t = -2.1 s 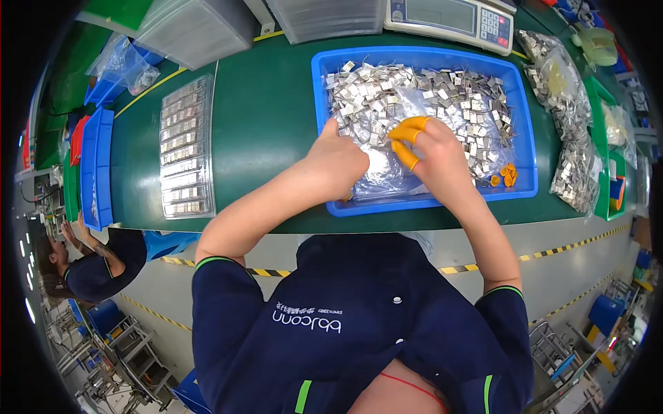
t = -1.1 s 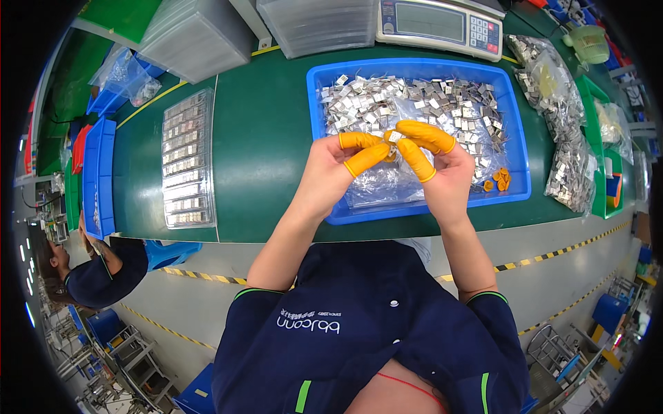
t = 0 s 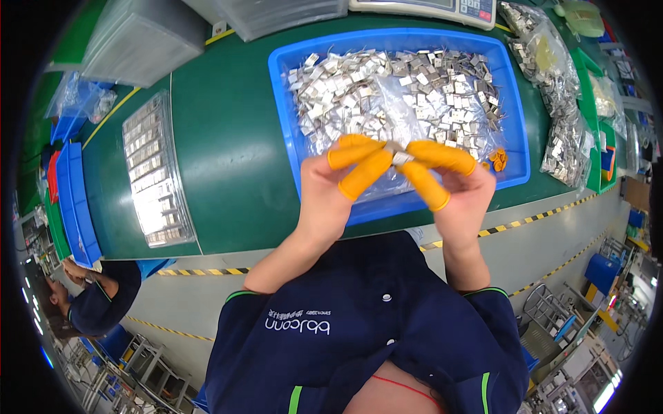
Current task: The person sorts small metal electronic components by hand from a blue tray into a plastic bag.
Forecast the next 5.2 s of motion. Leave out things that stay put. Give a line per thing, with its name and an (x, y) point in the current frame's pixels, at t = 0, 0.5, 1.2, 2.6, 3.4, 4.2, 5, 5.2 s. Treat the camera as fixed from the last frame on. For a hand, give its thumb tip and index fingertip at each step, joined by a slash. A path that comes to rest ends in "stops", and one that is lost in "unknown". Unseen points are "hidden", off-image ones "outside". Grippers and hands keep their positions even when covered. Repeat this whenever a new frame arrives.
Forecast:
small silver metal component: (401, 158) (380, 155) (362, 197) hidden hidden hidden hidden hidden
left hand: (385, 171)/(388, 151) (363, 168)/(364, 153) (351, 198)/(358, 193) (339, 169)/(344, 127) unknown
right hand: (407, 174)/(417, 146) (391, 167)/(396, 150) (370, 219)/(354, 184) (392, 130)/(390, 123) (404, 94)/(394, 71) (400, 75)/(405, 68) (392, 67)/(396, 63) (382, 77)/(391, 64)

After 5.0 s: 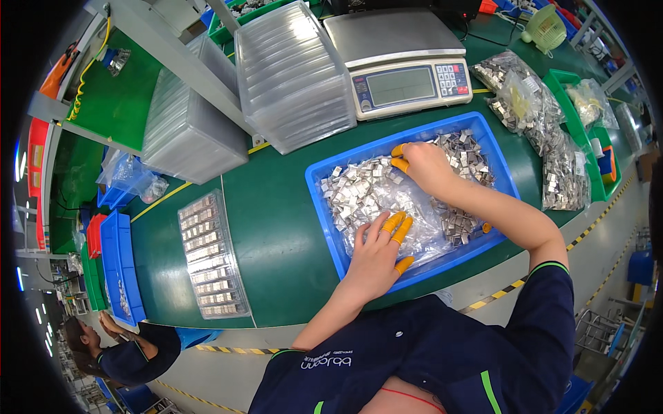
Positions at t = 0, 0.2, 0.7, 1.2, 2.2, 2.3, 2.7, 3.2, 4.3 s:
right hand: (396, 162)/(399, 157) (390, 172)/(396, 158) (382, 180)/(390, 164) (387, 181)/(384, 165) (384, 177)/(379, 167) (381, 180)/(374, 172) (428, 157)/(425, 143) (459, 201)/(453, 171) (464, 193)/(454, 171)

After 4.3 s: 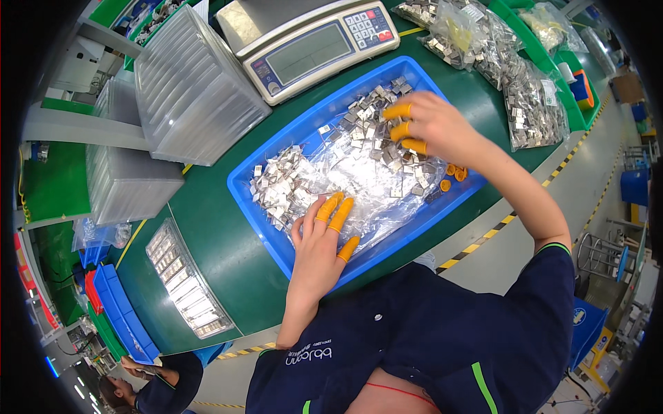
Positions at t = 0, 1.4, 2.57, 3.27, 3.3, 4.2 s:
left hand: (353, 242)/(348, 205) (353, 239)/(347, 204) (349, 236)/(344, 202) (304, 250)/(301, 238) (301, 248)/(297, 237) (277, 265)/(272, 256)
right hand: (412, 151)/(392, 131) (440, 189)/(437, 178) (551, 101)/(552, 93) (524, 90)/(524, 86) (522, 89)/(522, 86) (558, 82)/(555, 75)

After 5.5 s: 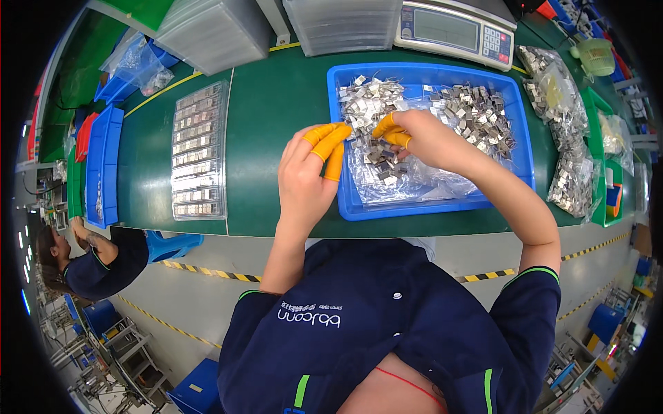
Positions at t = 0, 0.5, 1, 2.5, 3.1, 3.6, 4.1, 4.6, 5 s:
small silver metal shell: hidden (363, 113) hidden (339, 115) (340, 117) (331, 124) (369, 135) (404, 183) (415, 147)
left hand: (339, 147)/(346, 133) (354, 117)/(362, 104) (368, 139)/(374, 122) (334, 119)/(341, 116) (331, 126)/(336, 117) (324, 129)/(331, 122) (359, 143)/(360, 134) (388, 188)/(393, 177) (403, 153)/(405, 149)
right hand: (397, 142)/(381, 133) (378, 112)/(362, 108) (379, 139)/(369, 143) (383, 130)/(377, 106) (387, 115)/(390, 101) (388, 101)/(390, 89) (391, 138)/(382, 121) (406, 195)/(397, 158) (422, 155)/(422, 137)

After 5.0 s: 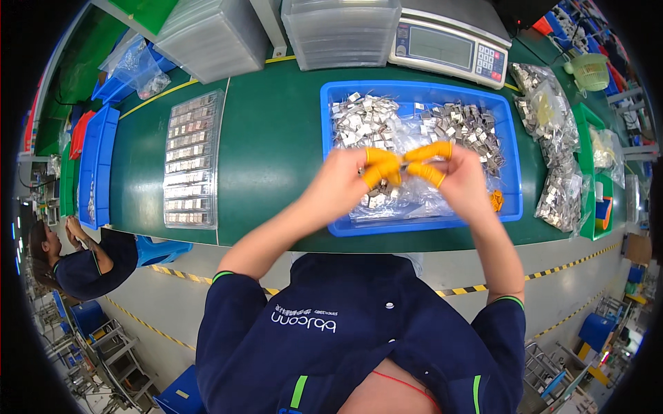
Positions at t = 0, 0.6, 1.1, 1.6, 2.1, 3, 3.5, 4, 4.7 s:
small silver metal component: hidden hidden (373, 140) (382, 135) (377, 152) (407, 161) (425, 166) (413, 190) hidden
left hand: (392, 172)/(395, 167) (360, 161)/(358, 152) (356, 150)/(356, 129) (354, 152)/(355, 134) (360, 153)/(357, 135) (390, 160)/(387, 132) (391, 163)/(391, 142) (400, 192)/(408, 177) (356, 175)/(357, 163)
right hand: (411, 173)/(412, 156) (384, 154)/(379, 144) (391, 149)/(387, 135) (396, 149)/(385, 128) (385, 163)/(388, 148) (401, 179)/(395, 150) (417, 197)/(411, 153) (401, 213)/(400, 173) (388, 158)/(382, 139)

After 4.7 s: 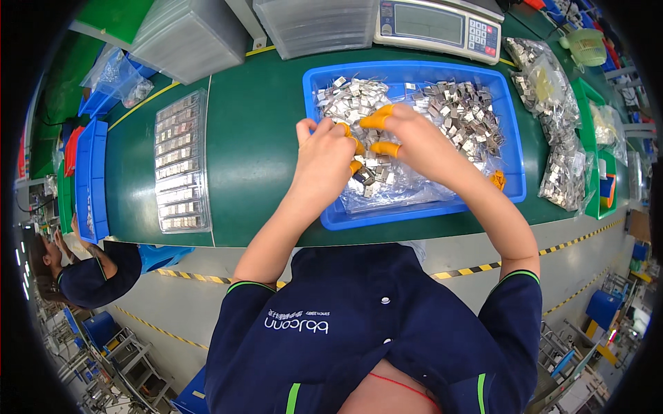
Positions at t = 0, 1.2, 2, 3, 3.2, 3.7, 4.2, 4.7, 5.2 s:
small silver metal component: hidden (382, 148) (384, 154) (397, 185) (404, 167) hidden hidden hidden hidden
small silver metal shell: hidden hidden hidden hidden hidden hidden (364, 133) (341, 129) (357, 142)
left hand: (348, 162)/(349, 150) (359, 154)/(353, 130) (367, 162)/(362, 139) (390, 187)/(376, 167) (390, 165)/(385, 146) (347, 166)/(347, 152) (363, 148)/(357, 134) (338, 139)/(336, 124) (352, 152)/(351, 141)
right hand: (381, 143)/(373, 123) (393, 155)/(381, 139) (399, 166)/(398, 146) (400, 195)/(391, 172) (408, 172)/(401, 154) (384, 145)/(378, 137) (390, 129)/(387, 116) (392, 188)/(393, 171) (393, 183)/(393, 169)

